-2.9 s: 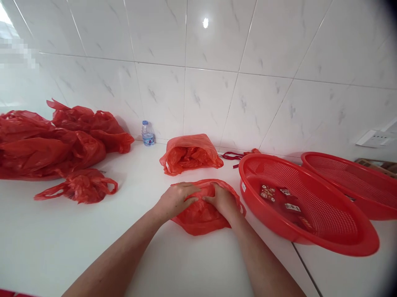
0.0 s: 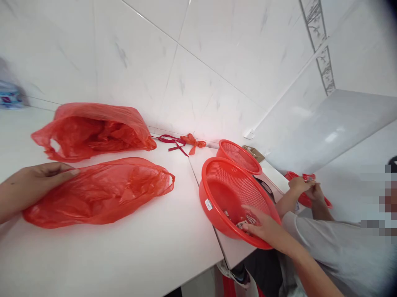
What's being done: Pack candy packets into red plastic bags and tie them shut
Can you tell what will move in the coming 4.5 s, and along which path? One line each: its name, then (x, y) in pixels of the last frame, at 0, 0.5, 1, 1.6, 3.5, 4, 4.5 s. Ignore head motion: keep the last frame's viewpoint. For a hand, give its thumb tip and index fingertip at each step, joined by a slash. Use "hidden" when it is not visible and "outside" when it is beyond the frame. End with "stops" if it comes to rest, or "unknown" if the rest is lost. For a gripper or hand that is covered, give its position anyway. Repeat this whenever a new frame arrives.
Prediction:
handful of red candy packets: (247, 222) (243, 215) (239, 209) (153, 182) (105, 192) stops

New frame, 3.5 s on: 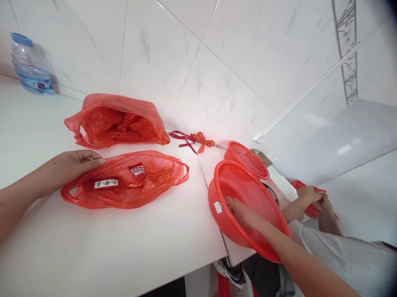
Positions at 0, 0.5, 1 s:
red plastic bag: (127, 181) (134, 181) (136, 181)
left hand: (114, 161)/(103, 166) (107, 162)/(103, 166) (104, 163)/(101, 167)

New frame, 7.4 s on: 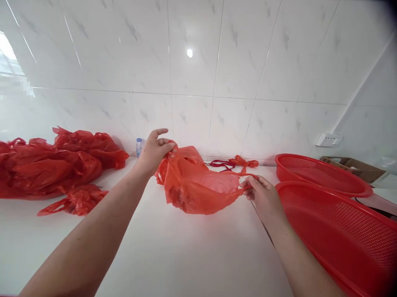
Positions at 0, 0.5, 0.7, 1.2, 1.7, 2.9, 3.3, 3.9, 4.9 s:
red plastic bag: (198, 190) (212, 201) (211, 202) (204, 199) (203, 194) (200, 198) (200, 200) (201, 202) (199, 212)
left hand: (176, 147)/(169, 134) (186, 153)/(187, 140) (174, 158)/(174, 143) (187, 196)/(186, 178) (185, 181)/(187, 180) (188, 188)/(190, 187) (188, 190)/(189, 187) (190, 187)/(192, 185) (200, 194)/(200, 189)
right hand: (246, 177)/(243, 183) (261, 180)/(256, 185) (260, 189)/(252, 188) (216, 199)/(221, 183) (223, 184)/(220, 181) (223, 178)/(222, 188) (217, 182)/(216, 186) (217, 182)/(217, 182) (200, 185)/(201, 194)

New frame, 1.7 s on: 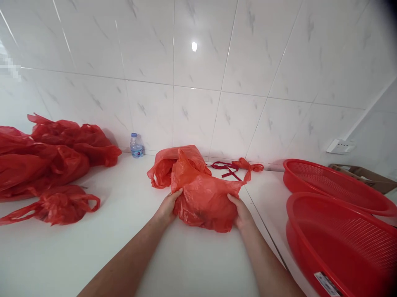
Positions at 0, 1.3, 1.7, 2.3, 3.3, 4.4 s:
red plastic bag: (205, 201) (201, 208) (201, 211) (202, 213) (200, 226) (200, 224)
left hand: (184, 186)/(186, 184) (187, 194)/(190, 192) (187, 196)/(189, 192) (191, 194)/(192, 190) (202, 203)/(202, 196) (193, 192)/(197, 192)
right hand: (228, 191)/(225, 187) (230, 184)/(227, 197) (223, 189)/(221, 193) (222, 190)/(222, 188) (203, 192)/(203, 203) (200, 206)/(199, 190)

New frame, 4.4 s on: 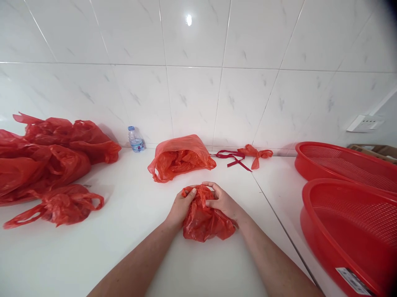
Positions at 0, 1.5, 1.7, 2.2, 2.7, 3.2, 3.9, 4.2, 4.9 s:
red plastic bag: (206, 219) (210, 194) (210, 197) (209, 210) (159, 204) (100, 198) stops
red bag stuffed with spare bags: (181, 158) (181, 158) (181, 158) (181, 158) (181, 158) (181, 158) (195, 163) (196, 165) (209, 163)
left hand: (197, 188)/(201, 187) (175, 183)/(175, 183) (179, 185)/(179, 183) (197, 209)/(201, 201) unknown
right hand: (205, 202)/(203, 185) (245, 183)/(250, 180) (245, 182)/(247, 180) (218, 189)/(219, 197) (218, 187)/(219, 194) (219, 188)/(219, 193) (202, 197)/(199, 180) (197, 200)/(194, 204) (226, 180)/(226, 181)

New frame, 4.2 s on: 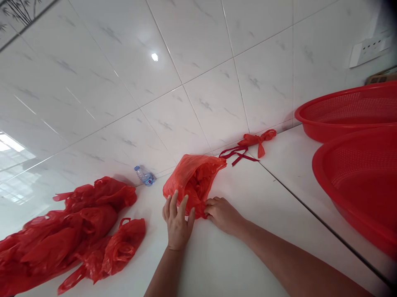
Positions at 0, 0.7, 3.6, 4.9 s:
red bag stuffed with spare bags: (194, 181) (207, 173) (184, 174) (184, 174)
left hand: (192, 209)/(188, 197) (188, 195)/(180, 184) (223, 200)/(214, 186) (204, 200)/(200, 207)
right hand: (209, 215)/(208, 220) (228, 184)/(228, 186) (229, 182)/(224, 184) unknown

